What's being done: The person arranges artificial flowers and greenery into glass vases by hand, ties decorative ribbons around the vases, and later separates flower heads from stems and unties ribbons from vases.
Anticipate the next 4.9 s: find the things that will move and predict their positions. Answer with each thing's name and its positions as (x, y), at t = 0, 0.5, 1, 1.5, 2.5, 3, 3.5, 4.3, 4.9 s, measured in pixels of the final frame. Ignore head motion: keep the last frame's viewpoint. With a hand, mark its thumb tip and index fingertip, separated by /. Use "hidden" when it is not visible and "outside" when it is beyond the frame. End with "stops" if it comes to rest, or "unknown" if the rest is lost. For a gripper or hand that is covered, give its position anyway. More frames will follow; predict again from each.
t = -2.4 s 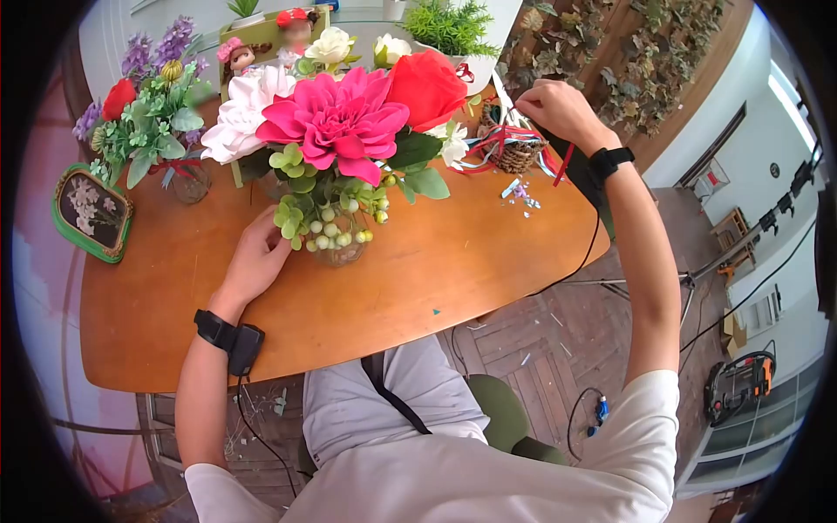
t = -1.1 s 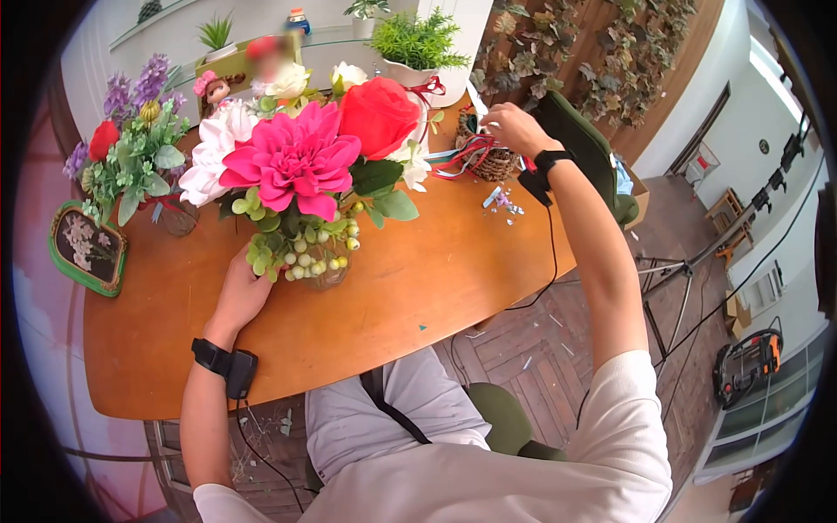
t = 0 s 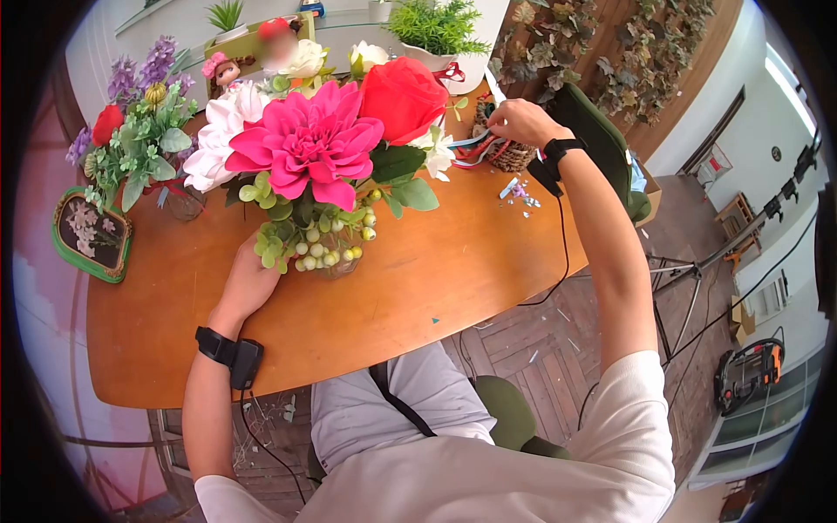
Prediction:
dark green printed ribbon: (487, 120) (485, 94) (482, 58) (438, 182) (398, 237) (391, 234) (370, 236) (381, 230) (261, 293)
left hand: (282, 256)/(284, 239) (281, 257)/(287, 235) (286, 252)/(286, 230) (290, 247)/(292, 225) (326, 274)/(314, 228) (260, 243)/(264, 239) (234, 203)/(245, 191) (233, 207)/(239, 188) (247, 248)/(254, 235)
right hand: (496, 127)/(494, 126) (518, 65)/(517, 63) outside (460, 123)/(467, 139) (383, 195)/(377, 194) (372, 186)/(351, 187) (358, 187)/(340, 199) (363, 187)/(359, 202) (380, 190)/(374, 208)

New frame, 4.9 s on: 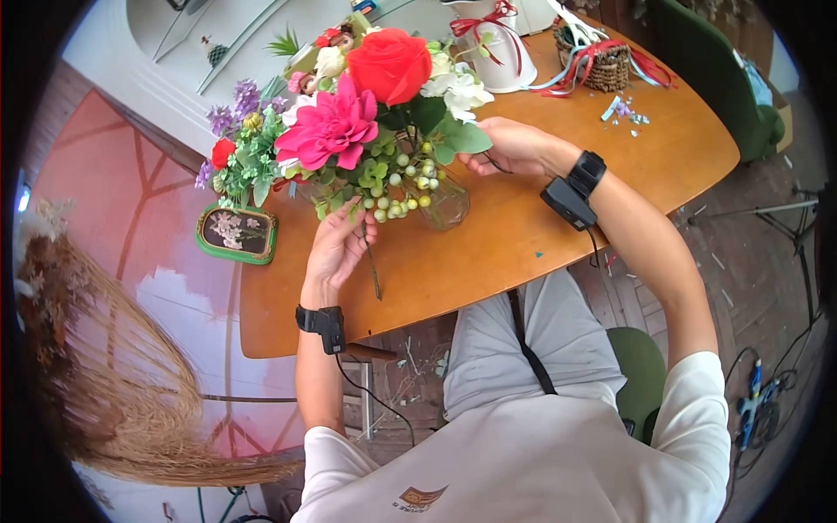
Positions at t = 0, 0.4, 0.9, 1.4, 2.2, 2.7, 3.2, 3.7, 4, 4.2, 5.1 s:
dark green printed ribbon: (366, 242) (458, 164) (377, 217) (394, 204) (393, 211) (473, 194) (451, 204) (435, 219) (427, 227) (425, 226) (431, 222)
left hand: (352, 209)/(359, 198) (383, 224)/(393, 215) (373, 236)/(383, 228) (379, 188)/(383, 174) (373, 160)/(376, 170) (384, 207)/(400, 214) (421, 210)/(435, 214) (427, 199)/(425, 217) (420, 200)/(423, 213) (419, 197)/(426, 206) (422, 207)/(427, 220)
right hand: (456, 135)/(456, 152) (479, 168)/(472, 182) (462, 148)/(456, 161) (462, 115)/(454, 118) (457, 120)/(458, 127) (465, 168)/(460, 185) (450, 199)/(442, 218) (432, 227)/(423, 244) (420, 246)/(418, 262) (421, 250)/(420, 266) (437, 223)/(451, 235)

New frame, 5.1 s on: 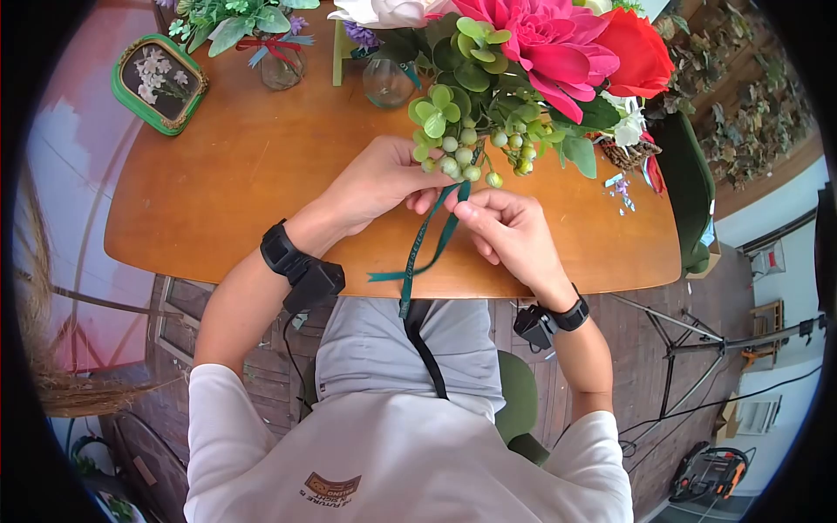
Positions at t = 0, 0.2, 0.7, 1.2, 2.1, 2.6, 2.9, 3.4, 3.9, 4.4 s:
dark green printed ribbon: (451, 196) (457, 191) (453, 188) (476, 184) (436, 222) (459, 212) (452, 216) (457, 208) (458, 199) (447, 194)
left hand: (451, 173)/(447, 190) (452, 174)/(447, 192) (448, 171)/(446, 187) (449, 171)/(443, 185) (445, 173)/(449, 173) (446, 170)/(446, 170) (448, 173)/(447, 171) (434, 164)/(439, 146) (435, 164)/(432, 169) (435, 154)/(432, 147)
right hand: (465, 203)/(464, 221) (483, 206)/(478, 230) (471, 204)/(468, 202) (510, 209)/(490, 223) (485, 169)/(475, 169) (489, 172)/(476, 171) (485, 178)/(473, 173) (482, 179)/(467, 176) (478, 172)/(474, 190) (474, 179)/(466, 175)

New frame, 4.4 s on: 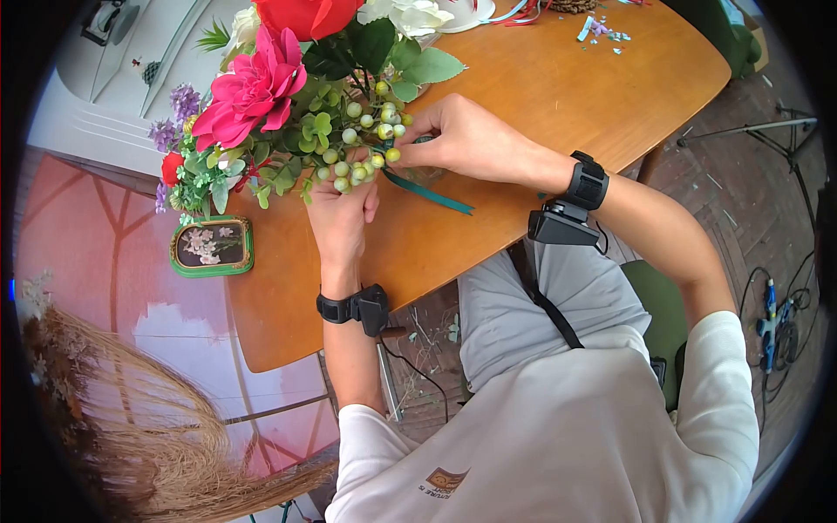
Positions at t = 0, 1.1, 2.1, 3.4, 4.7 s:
dark green printed ribbon: (403, 182) (406, 154) (361, 148) (363, 145) (394, 163)
left hand: (371, 163)/(369, 158) (327, 170)/(328, 155) (311, 163)/(342, 149) (311, 155)/(330, 142) (311, 164)/(323, 142)
right hand: (397, 159)/(407, 155) (429, 125)/(419, 121) (404, 150)/(412, 122) (401, 137)/(412, 120) (385, 130)/(415, 123)

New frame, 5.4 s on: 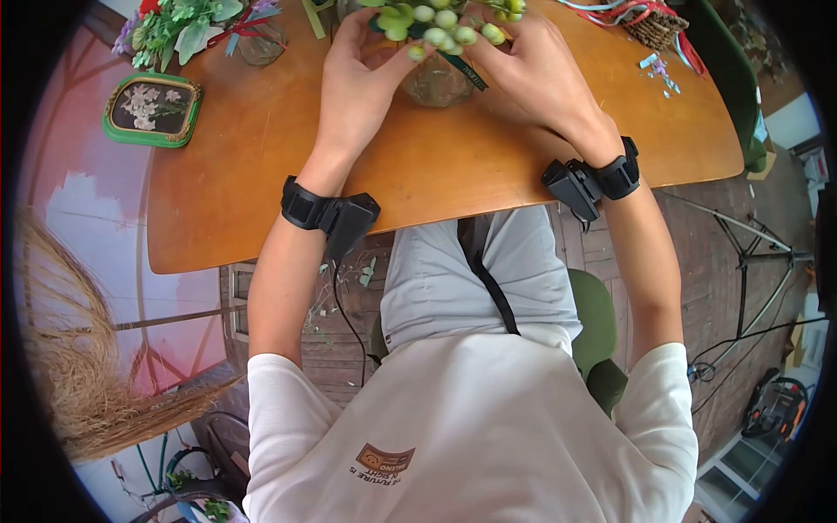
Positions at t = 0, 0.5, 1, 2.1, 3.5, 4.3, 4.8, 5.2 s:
dark green printed ribbon: (458, 63) (411, 28) (394, 25) (524, 80) (398, 54) (376, 54) (373, 46) (373, 42)
left hand: (416, 46)/(389, 15) (431, 47)/(388, 23) (415, 37)/(385, 24) (373, 29)/(377, 20) (388, 34)/(392, 23) (398, 48)/(397, 29) (390, 42)/(395, 30) (390, 43)/(395, 31)
right hand: (471, 27)/(463, 17) (458, 51)/(465, 27) (460, 47)/(461, 22) (481, 32)/(482, 40) (402, 58)/(399, 76) (396, 84)/(383, 91) (419, 51)/(398, 76) (426, 48)/(401, 68)

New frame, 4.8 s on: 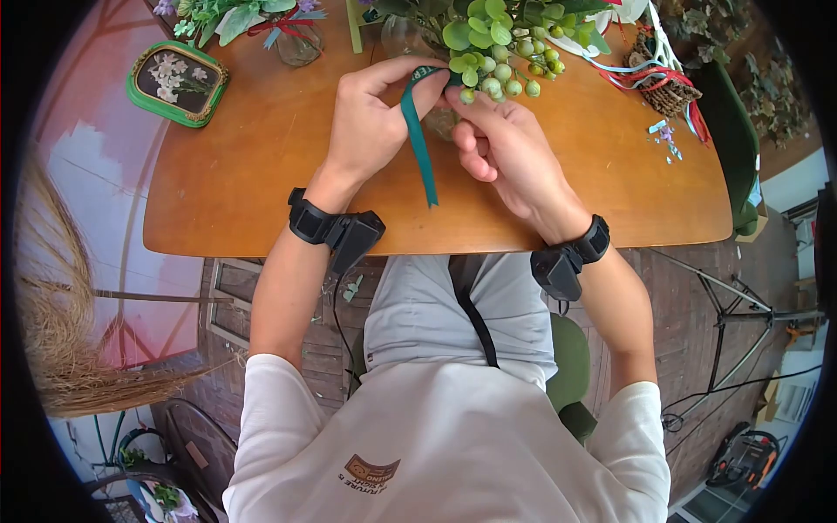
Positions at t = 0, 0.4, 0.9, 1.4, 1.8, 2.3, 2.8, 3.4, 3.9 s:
dark green printed ribbon: (421, 78) (422, 76) (429, 82) (437, 93) (438, 97) (445, 97) (460, 103) (488, 116) (466, 130)
left hand: (438, 79)/(444, 68) (438, 81)/(443, 69) (446, 85)/(451, 68) (448, 95)/(456, 75) (442, 93)/(453, 73) (453, 98)/(455, 75) (447, 98)/(455, 76) (452, 97)/(460, 80) (458, 100)/(464, 84)
right hand: (463, 94)/(438, 112) (471, 93)/(442, 105) (467, 97)/(452, 114) (475, 94)/(459, 112) (473, 94)/(456, 113) (483, 103)/(494, 80) (482, 100)/(487, 85) (494, 105)/(491, 95) (487, 97)/(491, 87)

